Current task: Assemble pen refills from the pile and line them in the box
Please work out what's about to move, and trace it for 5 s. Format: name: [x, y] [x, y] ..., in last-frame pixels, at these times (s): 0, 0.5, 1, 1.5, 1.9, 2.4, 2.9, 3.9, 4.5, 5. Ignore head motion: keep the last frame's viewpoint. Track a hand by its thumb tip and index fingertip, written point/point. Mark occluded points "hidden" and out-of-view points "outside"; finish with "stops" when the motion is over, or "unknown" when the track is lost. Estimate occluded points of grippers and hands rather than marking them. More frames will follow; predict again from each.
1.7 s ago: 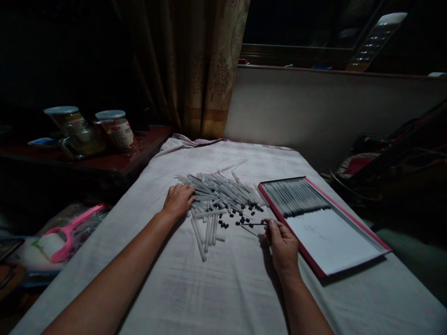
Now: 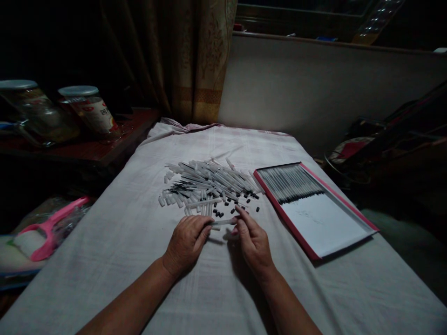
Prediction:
translucent pen barrel: [218, 222] [218, 224] [233, 211] [225, 214] [217, 220] [215, 219] stops
left hand: [211, 228]/[214, 223] [215, 230]/[219, 223] [178, 204]/[181, 202] [191, 211]/[187, 207] [191, 209]/[189, 212] [194, 212]/[194, 212] [194, 212]/[195, 213] [192, 210]/[192, 212] stops
right hand: [236, 221]/[233, 206] [229, 223]/[223, 218] [252, 210]/[248, 210] [245, 217]/[241, 213] [239, 222]/[235, 218] [234, 222]/[234, 219] [233, 223]/[233, 217] [232, 224]/[233, 220] [231, 224]/[230, 221] [235, 221]/[235, 220]

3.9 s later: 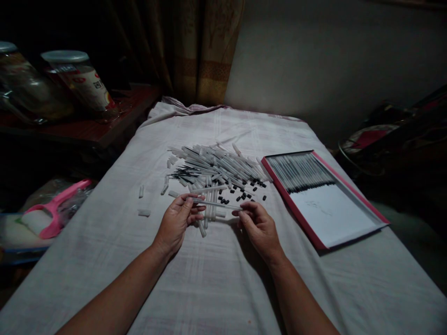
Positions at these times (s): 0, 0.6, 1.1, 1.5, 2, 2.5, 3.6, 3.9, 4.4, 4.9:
translucent pen barrel: [217, 205] [216, 206] [219, 205] [222, 215] [221, 220] [222, 218] [225, 209] stops
left hand: [197, 197]/[197, 198] [198, 197]/[197, 198] [197, 198]/[195, 196] [211, 216]/[208, 214] [212, 223]/[211, 221] [214, 222]/[213, 218] [209, 214]/[206, 210] stops
right hand: [239, 211]/[239, 207] [238, 212]/[235, 208] [242, 209]/[241, 208] [244, 216]/[239, 212] [242, 223]/[236, 228] [242, 221]/[236, 226] [250, 210]/[244, 203] [251, 211]/[244, 205] [249, 212]/[249, 224] [248, 214]/[245, 216]

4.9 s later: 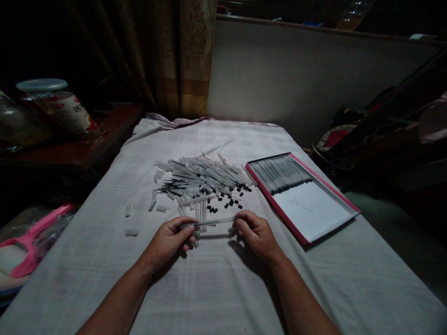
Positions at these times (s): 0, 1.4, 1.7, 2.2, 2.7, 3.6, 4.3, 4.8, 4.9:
translucent pen barrel: [211, 221] [208, 222] [259, 179] hidden hidden hidden hidden hidden hidden
translucent pen barrel: hidden hidden hidden hidden hidden hidden [183, 216] [193, 222] [191, 221]
left hand: [198, 227]/[196, 224] [199, 228]/[198, 223] [195, 223]/[187, 203] [196, 224]/[194, 213] [191, 221]/[191, 214] [194, 217]/[190, 197] [186, 210]/[185, 205] [186, 225]/[185, 221] [186, 225]/[184, 220]
right hand: [236, 221]/[234, 223] [230, 225]/[224, 216] [271, 186]/[265, 185] [274, 182]/[272, 184] [270, 181]/[267, 180] [211, 223]/[210, 216] [225, 220]/[222, 216] [215, 227]/[210, 221] [210, 230]/[206, 224]

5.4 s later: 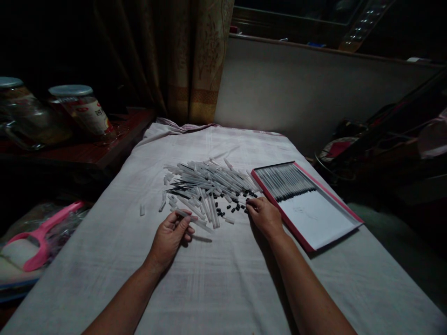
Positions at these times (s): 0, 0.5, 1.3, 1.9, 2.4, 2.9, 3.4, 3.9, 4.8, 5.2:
translucent pen barrel: [193, 221] [182, 216] [190, 220] [192, 221] [196, 223] [197, 224] [200, 226] [200, 226] [202, 229] [203, 229]
black pen refill: hidden [251, 200] [217, 211] [226, 211] [211, 220] hidden hidden hidden hidden hidden
left hand: [193, 217]/[189, 216] [187, 218]/[192, 211] [194, 226]/[199, 217] [194, 227]/[199, 217] [198, 230]/[201, 220] [198, 228]/[199, 222] [201, 231]/[203, 225] [201, 231]/[203, 225] [201, 233]/[205, 227] [202, 234]/[206, 228]
right hand: [248, 205]/[246, 204] [276, 194]/[277, 197] [245, 201]/[245, 203] [255, 201]/[255, 203] [222, 221]/[213, 216] [234, 211]/[231, 210] [217, 223]/[214, 219] [213, 228]/[210, 224] [218, 232]/[211, 229] [217, 230]/[211, 229]

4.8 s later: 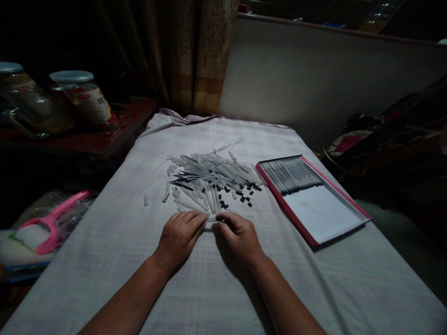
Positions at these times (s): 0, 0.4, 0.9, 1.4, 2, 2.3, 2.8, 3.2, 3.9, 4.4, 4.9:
translucent pen barrel: [205, 220] [206, 219] [208, 220] [210, 221] [210, 225] [210, 223] [209, 224] [209, 224] [210, 225] [217, 205] [225, 210]
small black end plug: [219, 220] [218, 220] [219, 221] [221, 221] [220, 222] [220, 222] [219, 223] [220, 224] [228, 216] [234, 210] [247, 209]
translucent pen cap: [147, 200] [147, 200] [147, 200] [147, 200] [147, 200] [147, 200] [147, 200] [147, 200] [147, 200] [142, 203] [176, 205]
left hand: [204, 223]/[208, 217] [206, 225]/[209, 219] [207, 224]/[210, 220] [210, 227]/[212, 221] [211, 229]/[212, 224] [209, 229]/[212, 224] [209, 227]/[212, 224] [208, 226]/[211, 222] [210, 229]/[213, 224] [155, 197]/[150, 195] [179, 205]/[180, 203]
right hand: [221, 223]/[214, 219] [220, 221]/[214, 220] [222, 221]/[217, 223] [221, 226]/[217, 220] [222, 225]/[220, 229] [222, 225]/[220, 232] [222, 226]/[219, 227] [220, 225]/[221, 235] [217, 227]/[210, 224] [234, 209]/[232, 211] [244, 207]/[240, 208]

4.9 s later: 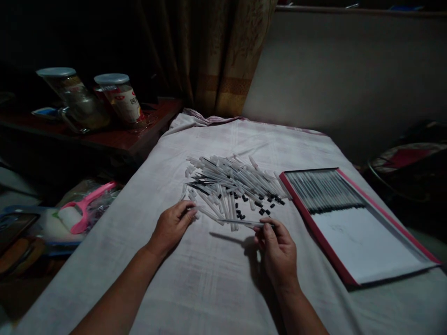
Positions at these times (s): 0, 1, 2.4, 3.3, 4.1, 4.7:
translucent pen barrel: [242, 221] [229, 222] [326, 206] hidden hidden hidden
small black end plug: [267, 225] [258, 227] hidden hidden hidden hidden
translucent pen cap: [191, 208] [209, 219] hidden hidden hidden hidden
translucent pen barrel: hidden hidden hidden [289, 209] [255, 216] [223, 222]
left hand: [194, 209]/[195, 206] [209, 221]/[212, 218] [210, 218]/[211, 210] [208, 217]/[212, 214] [209, 224]/[214, 210] [214, 226]/[217, 221]
right hand: [264, 222]/[259, 221] [252, 224]/[249, 223] [324, 194]/[320, 194] [295, 193]/[288, 191] [271, 220]/[265, 219] [262, 201]/[261, 202]

